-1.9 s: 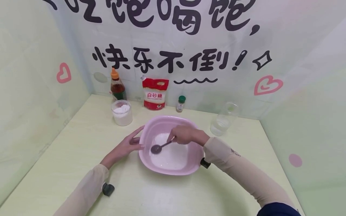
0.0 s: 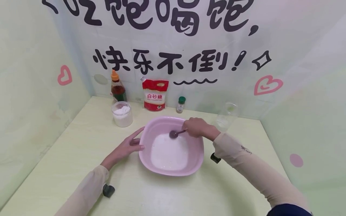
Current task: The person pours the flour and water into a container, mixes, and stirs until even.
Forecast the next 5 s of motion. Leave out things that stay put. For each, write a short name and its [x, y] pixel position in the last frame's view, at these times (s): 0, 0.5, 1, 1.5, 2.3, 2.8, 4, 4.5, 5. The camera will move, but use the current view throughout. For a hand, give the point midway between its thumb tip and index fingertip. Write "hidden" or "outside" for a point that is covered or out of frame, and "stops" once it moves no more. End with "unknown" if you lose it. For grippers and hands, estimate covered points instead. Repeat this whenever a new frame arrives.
dark brown spoon: [177, 133] [163, 158] [191, 148] [171, 133] [191, 148] [167, 136] [169, 135] [179, 161] [179, 133]
right hand: [187, 132] [175, 152] [200, 142] [181, 133] [200, 141] [177, 134] [181, 134] [188, 152] [190, 131]

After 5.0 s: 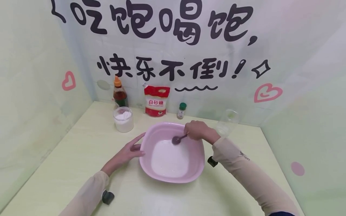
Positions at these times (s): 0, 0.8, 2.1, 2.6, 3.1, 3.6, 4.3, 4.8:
dark brown spoon: [180, 139] [181, 165] [187, 161] [166, 142] [189, 163] [173, 139] [191, 156] [170, 139]
right hand: [191, 136] [189, 157] [193, 152] [175, 142] [197, 154] [185, 138] [202, 150] [179, 141]

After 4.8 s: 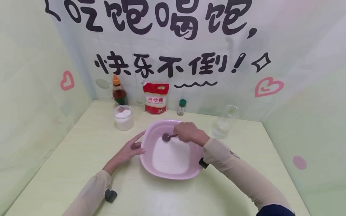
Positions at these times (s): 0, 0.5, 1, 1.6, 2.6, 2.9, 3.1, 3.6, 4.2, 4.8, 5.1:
dark brown spoon: [170, 137] [178, 163] [181, 136] [174, 163] [162, 157] [184, 162] [191, 149] [172, 136] [183, 160] [171, 136] [164, 160]
right hand: [179, 138] [187, 156] [192, 133] [183, 157] [173, 152] [194, 153] [199, 140] [183, 134] [192, 151] [183, 135] [176, 152]

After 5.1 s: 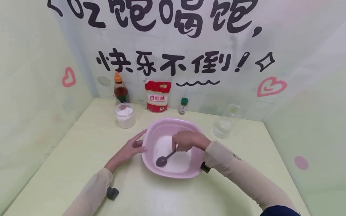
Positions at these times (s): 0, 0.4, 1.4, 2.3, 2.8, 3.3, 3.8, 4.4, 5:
dark brown spoon: [166, 158] [193, 147] [181, 160] [166, 152] [189, 150] [168, 141] [186, 158] [169, 141] [185, 153]
right hand: [178, 151] [200, 137] [190, 150] [177, 146] [199, 142] [180, 139] [197, 149] [180, 139] [197, 146]

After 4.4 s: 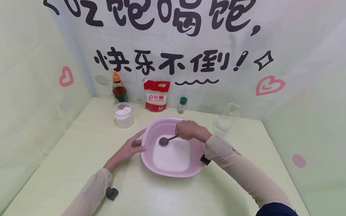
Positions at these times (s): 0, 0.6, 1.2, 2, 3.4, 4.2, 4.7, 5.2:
dark brown spoon: [168, 140] [184, 152] [165, 149] [187, 139] [177, 133] [188, 146] [170, 134] [175, 161]
right hand: [180, 138] [196, 145] [178, 145] [198, 131] [189, 130] [199, 139] [182, 133] [186, 153]

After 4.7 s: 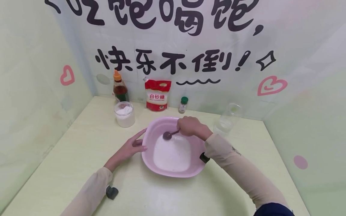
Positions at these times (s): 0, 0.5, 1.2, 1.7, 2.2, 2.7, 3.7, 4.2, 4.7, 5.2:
dark brown spoon: [171, 134] [175, 161] [179, 134] [171, 160] [191, 141] [166, 137] [183, 134] [164, 143] [189, 155] [172, 136]
right hand: [183, 133] [187, 153] [191, 130] [182, 155] [199, 134] [176, 137] [194, 131] [174, 142] [197, 145] [184, 134]

